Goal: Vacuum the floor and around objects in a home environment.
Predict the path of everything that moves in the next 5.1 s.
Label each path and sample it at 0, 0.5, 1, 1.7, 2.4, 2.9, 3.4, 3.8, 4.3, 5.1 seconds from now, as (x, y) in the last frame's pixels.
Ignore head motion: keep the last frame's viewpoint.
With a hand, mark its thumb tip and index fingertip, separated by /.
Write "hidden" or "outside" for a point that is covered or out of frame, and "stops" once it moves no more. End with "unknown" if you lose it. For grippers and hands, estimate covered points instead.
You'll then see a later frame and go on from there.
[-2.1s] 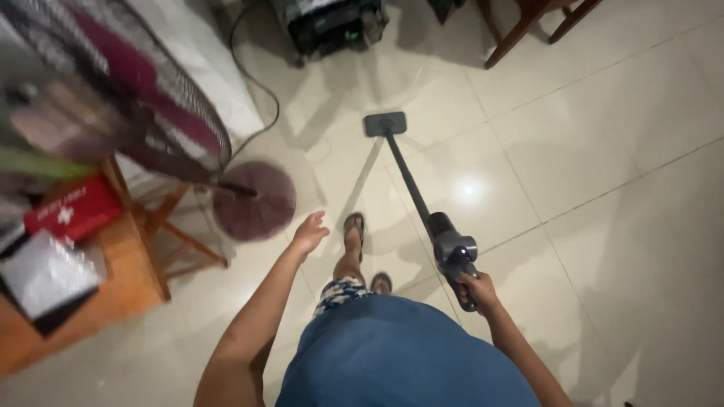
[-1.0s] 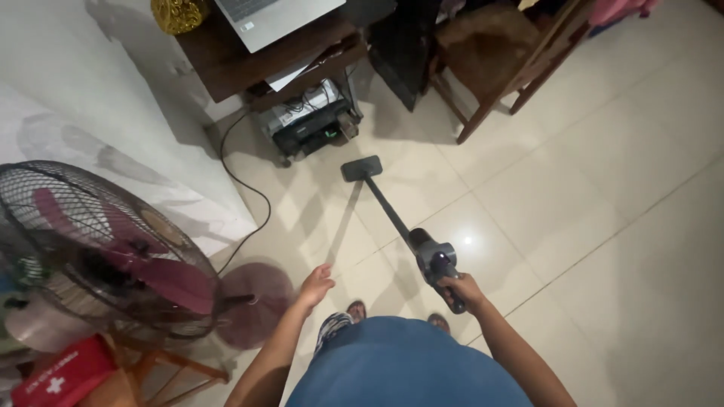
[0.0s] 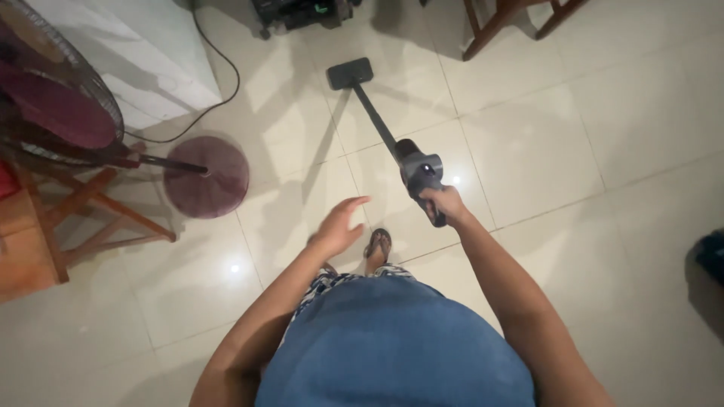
grey cordless stick vacuum cleaner: (391, 144) (374, 158) (354, 171) (348, 240) (356, 346) (336, 385) outside outside outside outside
left hand: (362, 227)/(367, 198) (409, 257)/(429, 228) (393, 249)/(392, 244) (296, 211)/(293, 189) (250, 336)/(243, 311) (227, 377)/(228, 355) (158, 399)/(165, 376) outside/(175, 390) outside outside
right hand: (423, 192)/(427, 201) (396, 204)/(394, 205) (375, 220)/(374, 216) (371, 300)/(371, 311) outside outside outside outside outside outside

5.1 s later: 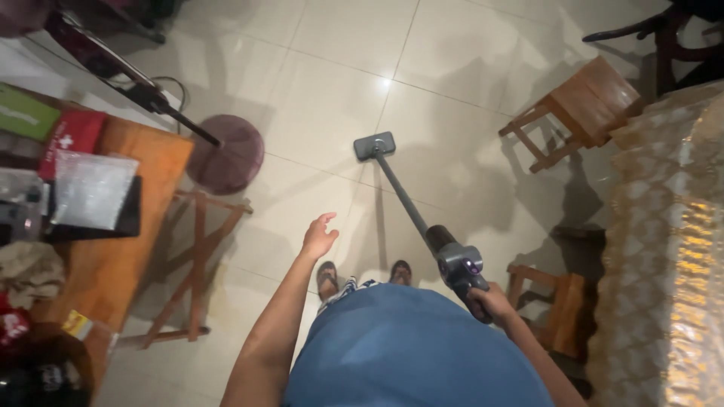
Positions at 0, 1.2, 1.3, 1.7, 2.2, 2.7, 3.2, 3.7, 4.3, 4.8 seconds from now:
grey cordless stick vacuum cleaner: (423, 230) (382, 247) (387, 262) (397, 311) (405, 354) (395, 334) (377, 260) (371, 199) (404, 105) (418, 40)
left hand: (336, 231)/(333, 214) (285, 273)/(286, 254) (292, 282)/(294, 263) (327, 322)/(330, 304) (327, 349)/(331, 327) (310, 341)/(313, 319) (285, 266)/(288, 247) (267, 212)/(271, 194) (301, 134)/(302, 119) (324, 83)/(324, 70)
right hand: (471, 293)/(472, 299) (402, 316)/(403, 325) (405, 330)/(406, 338) (416, 391)/(418, 398) outside outside (384, 327)/(384, 335) (373, 256)/(373, 262) (410, 155)/(412, 160) (429, 88)/(430, 92)

